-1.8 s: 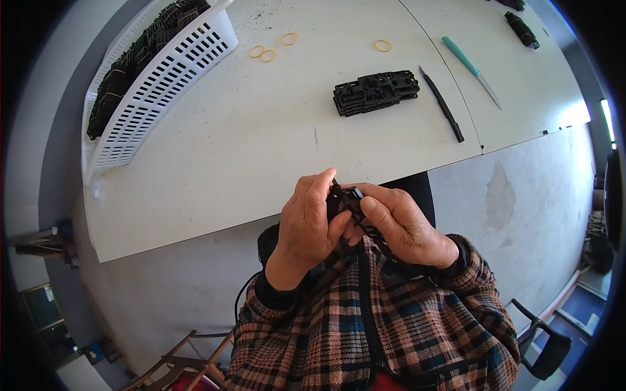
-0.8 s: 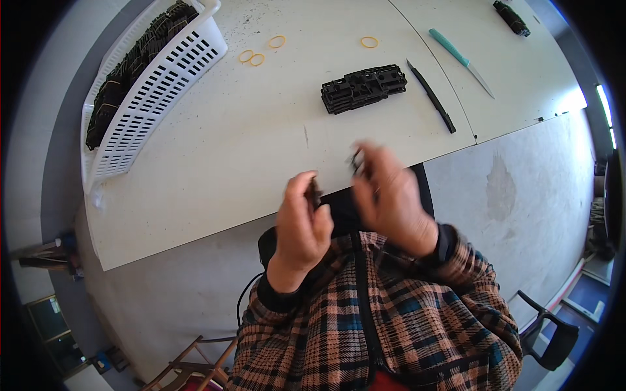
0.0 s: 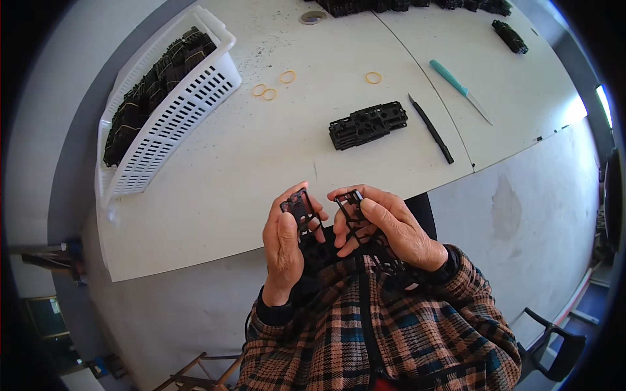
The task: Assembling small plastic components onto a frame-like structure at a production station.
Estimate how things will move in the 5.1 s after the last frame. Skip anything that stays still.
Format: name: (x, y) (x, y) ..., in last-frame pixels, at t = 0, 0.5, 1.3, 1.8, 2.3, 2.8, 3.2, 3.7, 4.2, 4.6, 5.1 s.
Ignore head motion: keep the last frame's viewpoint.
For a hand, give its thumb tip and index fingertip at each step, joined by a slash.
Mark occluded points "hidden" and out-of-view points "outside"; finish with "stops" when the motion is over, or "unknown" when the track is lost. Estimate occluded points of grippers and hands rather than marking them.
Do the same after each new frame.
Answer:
black plastic cut-out frame: (309, 229) (307, 220) (274, 199) (281, 192) stops
black plastic cut-out frame: (364, 232) (363, 229) (363, 223) (379, 202) (405, 181) (389, 179) (392, 179) (397, 182) (398, 185) (384, 194) (378, 190)
left hand: (283, 212)/(305, 182) (279, 207)/(311, 182) (253, 175)/(257, 160) (320, 205)/(317, 191) (380, 208)/(382, 209) (353, 187)/(353, 199) (349, 181)/(354, 195) (350, 187)/(360, 200) (362, 199)/(367, 205) (365, 204)/(364, 209) (360, 202)/(358, 208)
right hand: (365, 193)/(331, 195) (361, 189)/(331, 192) (367, 179)/(328, 193) (388, 163)/(353, 162) (434, 155)/(411, 133) (426, 163)/(417, 139) (427, 166)/(422, 141) (430, 169)/(426, 146) (428, 165)/(421, 143) (406, 177)/(401, 148) (395, 182)/(396, 154)

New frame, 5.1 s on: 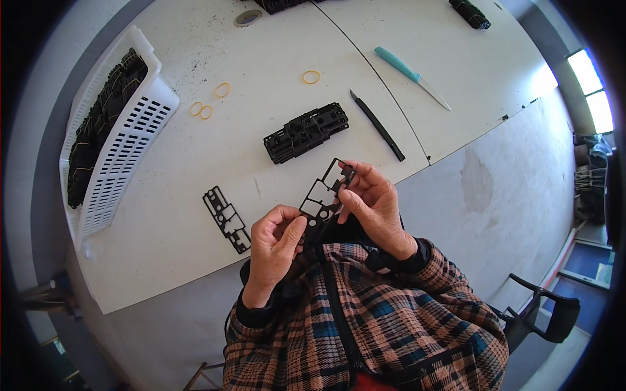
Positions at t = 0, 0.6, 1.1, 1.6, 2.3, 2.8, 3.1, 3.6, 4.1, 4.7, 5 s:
black plastic cut-out frame: (323, 200) (328, 200) (331, 208) (318, 197) (319, 228) (329, 232) (301, 209) (273, 198) (272, 196) (289, 203) (309, 203)
black craft knife: (379, 126) (379, 126) (379, 126) (379, 126) (379, 126) (379, 126) (379, 126) (385, 115) (394, 161) (363, 235) (388, 196)
left hand: (305, 216)/(306, 220) (315, 227)/(312, 232) (323, 233)/(316, 238) (318, 228)/(314, 229) (291, 216)/(296, 214) (322, 236)/(318, 236) (295, 211)/(291, 215) (266, 203)/(263, 207) (267, 201)/(264, 203) (284, 213)/(280, 208) (279, 218)/(261, 205)
right hand: (340, 190)/(340, 158) (346, 186)/(338, 190) (346, 184)/(331, 180) (329, 225)/(321, 209) (346, 219)/(332, 208) (339, 232)/(332, 221) (374, 141)/(377, 125) (385, 125)/(397, 116) (388, 176)/(388, 168) (337, 219)/(330, 212) (352, 202)/(350, 194)

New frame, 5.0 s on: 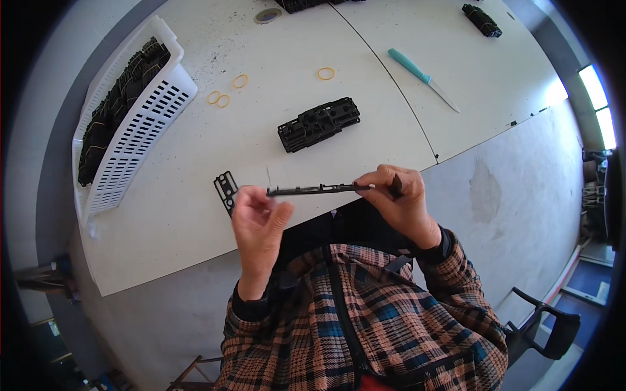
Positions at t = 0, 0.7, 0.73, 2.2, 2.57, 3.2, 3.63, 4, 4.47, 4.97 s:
black plastic cut-out frame: (318, 190) (324, 178) (325, 177) (325, 179) (333, 175) (328, 182) stops
black craft knife: (395, 186) (398, 163) (399, 164) (364, 176) (362, 196) (355, 197) (362, 194) (355, 195) stops
left hand: (287, 201)/(270, 189) (320, 192)/(311, 185) (320, 192)/(312, 186) (318, 186)/(312, 181) (336, 168)/(328, 167) (330, 180)/(319, 180) (327, 181)/(317, 181) stops
right hand: (360, 192)/(358, 183) (393, 177)/(390, 159) (394, 180)/(391, 163) (377, 195)/(366, 170) (367, 212)/(357, 190) (364, 230)/(347, 198) (374, 232)/(355, 196) (374, 234)/(352, 199) unknown

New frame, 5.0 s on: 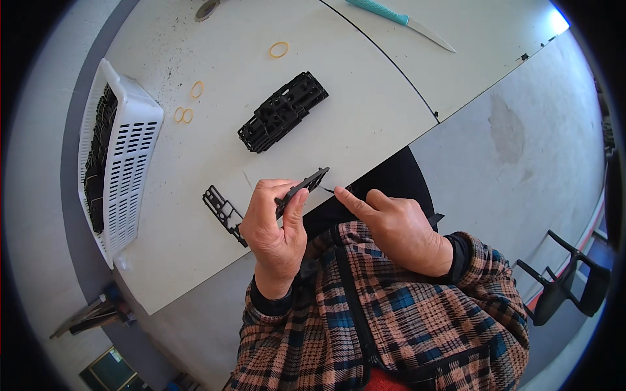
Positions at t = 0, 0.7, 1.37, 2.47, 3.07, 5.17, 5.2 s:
black plastic cut-out frame: (302, 187) (303, 191) hidden (304, 188) (309, 191) (247, 203) (247, 203)
black craft knife: (333, 192) (333, 194) (333, 192) (339, 183) (336, 187) (377, 61) (377, 61)
right hand: (375, 216)/(338, 187) (377, 218)/(339, 189) (382, 216)/(340, 188) (382, 215)/(342, 184) (384, 215)/(345, 183) (293, 198)/(301, 197) (294, 196)/(302, 195)

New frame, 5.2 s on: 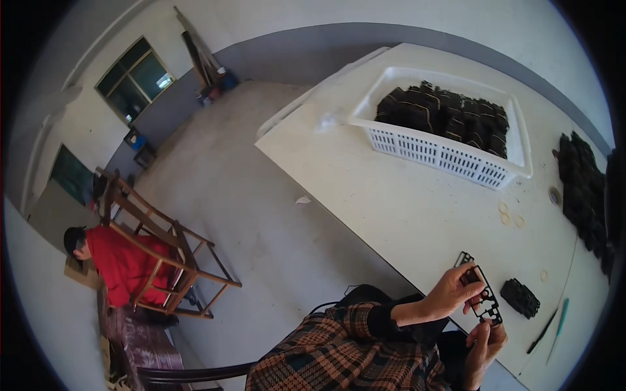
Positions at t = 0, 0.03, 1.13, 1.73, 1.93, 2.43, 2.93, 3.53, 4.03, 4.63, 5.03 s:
black plastic cut-out frame: (483, 296) (483, 296) (484, 302) (479, 293) (480, 297) (499, 311) (500, 319) (506, 317) (507, 320) (510, 324) (510, 329)
left hand: (481, 284)/(482, 284) (481, 283)/(481, 284) (483, 282)/(481, 284) (475, 270)/(475, 274) (478, 276)/(478, 279) (486, 290)/(488, 289) (485, 306)/(485, 304) (487, 309)/(482, 306) (486, 313)/(481, 309) (490, 321)/(484, 318) (489, 328)/(486, 326)
right hand: (485, 321)/(481, 323) (485, 321)/(481, 323) (485, 331)/(481, 337) (488, 320)/(480, 315) (487, 321)/(478, 321) (510, 331)/(500, 336) (515, 335)/(509, 330) (514, 334)/(516, 321) (506, 332)/(512, 315) (496, 337)/(514, 313) (489, 342)/(510, 316)

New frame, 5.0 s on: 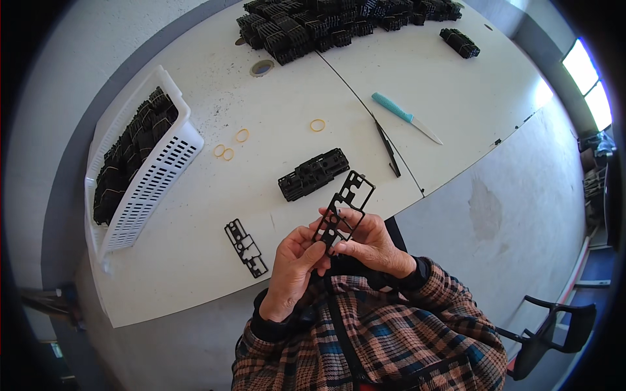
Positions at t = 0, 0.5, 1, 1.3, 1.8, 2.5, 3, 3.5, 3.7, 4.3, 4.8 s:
black plastic cut-out frame: (343, 210) (324, 224) (322, 234) (328, 234) (330, 234) (341, 225) (343, 227) (335, 215) (324, 208) (328, 216) (335, 238)
left hand: (320, 241)/(319, 238) (308, 241)/(299, 209) (304, 238)/(295, 206) (301, 230)/(299, 208) (297, 224)/(298, 215) (311, 229)/(305, 215) (329, 248)/(318, 221) (316, 241)/(303, 217) (304, 234)/(292, 210) (310, 237)/(299, 215) (337, 236)/(328, 233)
right hand: (336, 248)/(323, 207) (338, 254)/(330, 217) (343, 258)/(333, 221) (349, 251)/(340, 217) (352, 251)/(342, 215) (361, 237)/(361, 197) (363, 233)/(363, 201) (365, 216)/(366, 171) (367, 209)/(367, 163) (363, 204)/(350, 184) (349, 232)/(336, 208)

